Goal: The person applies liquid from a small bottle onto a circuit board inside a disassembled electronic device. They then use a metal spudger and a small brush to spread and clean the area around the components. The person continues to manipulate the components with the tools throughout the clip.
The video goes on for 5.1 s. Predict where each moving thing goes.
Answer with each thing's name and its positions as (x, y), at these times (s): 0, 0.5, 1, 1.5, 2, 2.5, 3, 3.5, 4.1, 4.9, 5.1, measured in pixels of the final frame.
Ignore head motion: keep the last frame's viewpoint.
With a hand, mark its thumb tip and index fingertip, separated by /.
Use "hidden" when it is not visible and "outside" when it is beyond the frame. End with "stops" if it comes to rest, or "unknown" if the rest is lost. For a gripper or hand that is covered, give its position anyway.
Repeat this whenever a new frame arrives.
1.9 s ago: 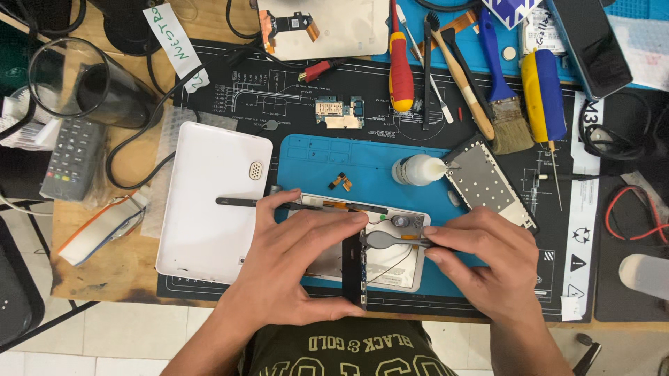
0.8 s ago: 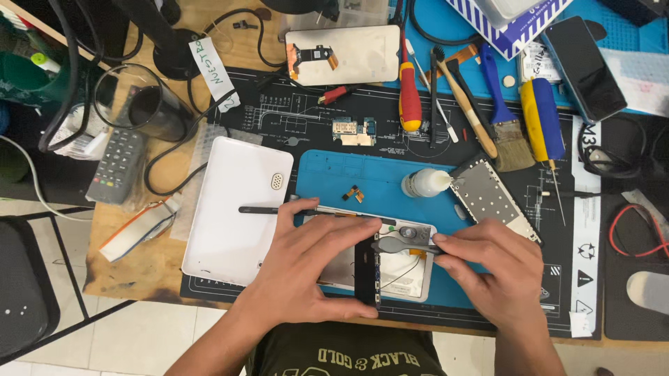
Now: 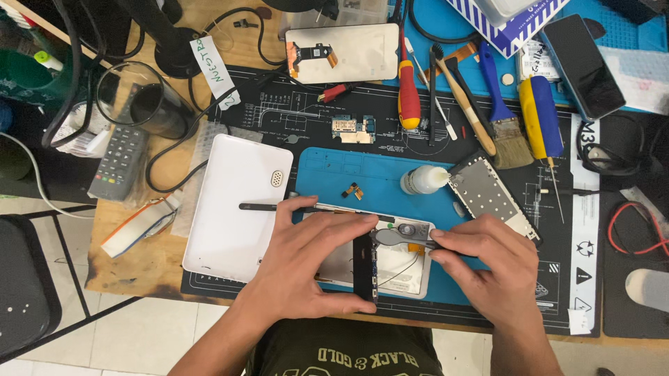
metal spudger: (403, 240) (401, 244) (403, 245) (405, 242) (409, 248) (409, 260) (399, 257) (402, 256) (424, 273) (418, 263) (418, 263)
blue cotton swab: hidden hidden hidden hidden hidden (444, 237) (444, 237) (444, 237) (444, 237) (440, 250) (422, 258)
left hand: (378, 310)/(371, 224) (380, 310)/(370, 221) (378, 310)/(370, 222) (380, 308)/(372, 223) (380, 306)/(372, 220) (379, 308)/(373, 222) (381, 310)/(373, 221) (380, 308)/(373, 221) (373, 298)/(361, 206) (385, 303)/(376, 216) (386, 302)/(380, 220)
right hand: (432, 254)/(439, 237) (429, 257)/(434, 243) (429, 258)/(434, 243) (431, 255)/(433, 239) (437, 259)/(441, 243) (438, 267)/(440, 250) (424, 266)/(428, 251) (424, 267)/(428, 250) (440, 281)/(448, 271) (445, 254)/(450, 254) (428, 257)/(430, 253)

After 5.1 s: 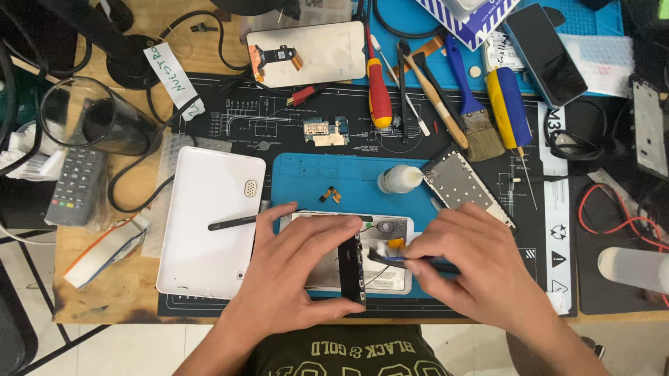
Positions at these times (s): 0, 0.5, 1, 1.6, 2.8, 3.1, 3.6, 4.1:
blue cotton swab: (401, 259) (381, 259) (381, 258) (380, 260) (376, 267) stops
right hand: (407, 258)/(409, 254) (386, 257)/(388, 255) (390, 258)/(388, 251) (387, 250)/(394, 252) (381, 259)/(390, 262) (384, 258)/(389, 266) (377, 265)/(388, 264) (381, 258)/(391, 260)

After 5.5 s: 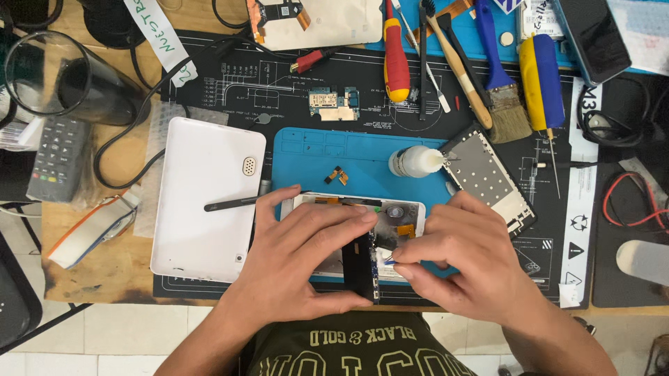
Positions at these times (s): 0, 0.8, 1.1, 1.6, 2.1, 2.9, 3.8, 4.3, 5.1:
right hand: (397, 262)/(401, 257) (398, 243)/(410, 259) (398, 245)/(405, 254) (394, 256)/(401, 255) (398, 246)/(404, 256) (399, 248)/(402, 254) (406, 251)/(408, 251) (399, 254)/(404, 258) (392, 251)/(399, 260)

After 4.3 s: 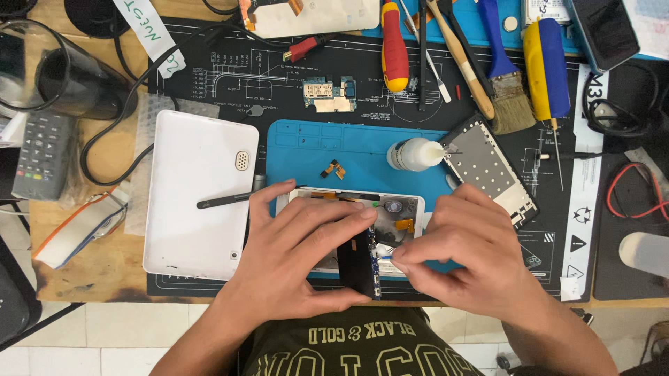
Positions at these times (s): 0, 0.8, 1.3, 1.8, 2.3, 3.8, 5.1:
blue cotton swab: (389, 257) (384, 251) (384, 249) (392, 248) (392, 243) (403, 243) (387, 242)
left hand: (374, 294)/(371, 213) (372, 296)/(370, 214) (373, 290)/(373, 214) (373, 291)/(371, 216) (376, 291)/(373, 215) (376, 293)/(376, 217) (371, 278)/(376, 216)
right hand: (396, 251)/(401, 255) (389, 248)/(397, 257) (396, 233)/(400, 251) (394, 251)/(397, 248) (393, 236)/(398, 239) (397, 247)/(397, 244) (392, 239)/(402, 235)

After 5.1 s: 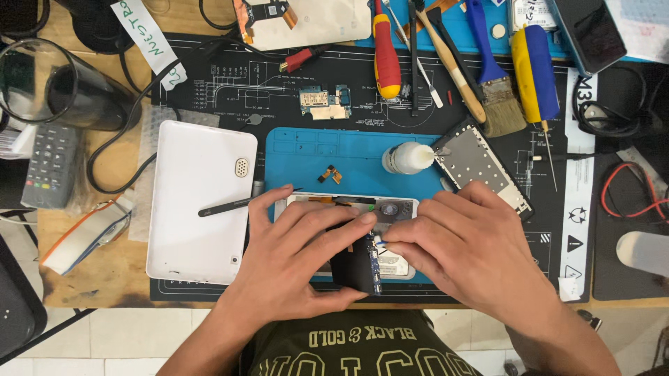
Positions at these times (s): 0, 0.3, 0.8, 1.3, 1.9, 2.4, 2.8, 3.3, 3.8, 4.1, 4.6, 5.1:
blue cotton swab: (383, 243) (383, 243) (386, 245) (404, 239) (399, 242) (402, 247) (398, 242) (401, 242) (395, 243) (386, 245) (381, 242) (380, 239)
right hand: (387, 240)/(397, 237) (386, 241)/(399, 237) (392, 243)/(394, 243) (394, 243)/(396, 241) (386, 244)/(391, 242) (393, 249)/(397, 248) (385, 241)/(390, 242) (390, 245)/(394, 246) (390, 244)/(389, 245) (391, 242)/(387, 246) (389, 236)/(394, 239) (389, 230)/(396, 231)

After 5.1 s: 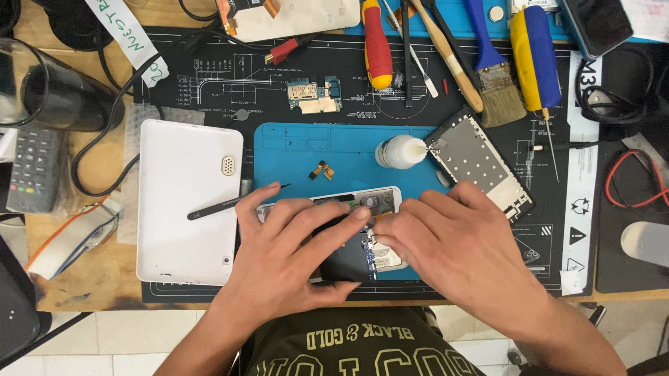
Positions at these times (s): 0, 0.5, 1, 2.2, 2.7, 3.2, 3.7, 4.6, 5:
left hand: (362, 269)/(365, 213) (356, 267)/(364, 213) (357, 270)/(366, 213) (357, 285)/(359, 218) (355, 293)/(357, 220) (354, 298)/(355, 222) (354, 295)/(356, 221) (353, 290)/(356, 220) (357, 275)/(360, 220)
right hand: (382, 228)/(389, 228) (388, 229)/(398, 232) (380, 236)/(396, 230) (382, 240)/(384, 237) (380, 243)/(386, 241) (379, 242)/(382, 241) (384, 242)/(388, 242) (383, 237)/(383, 241) (386, 233)/(392, 235)

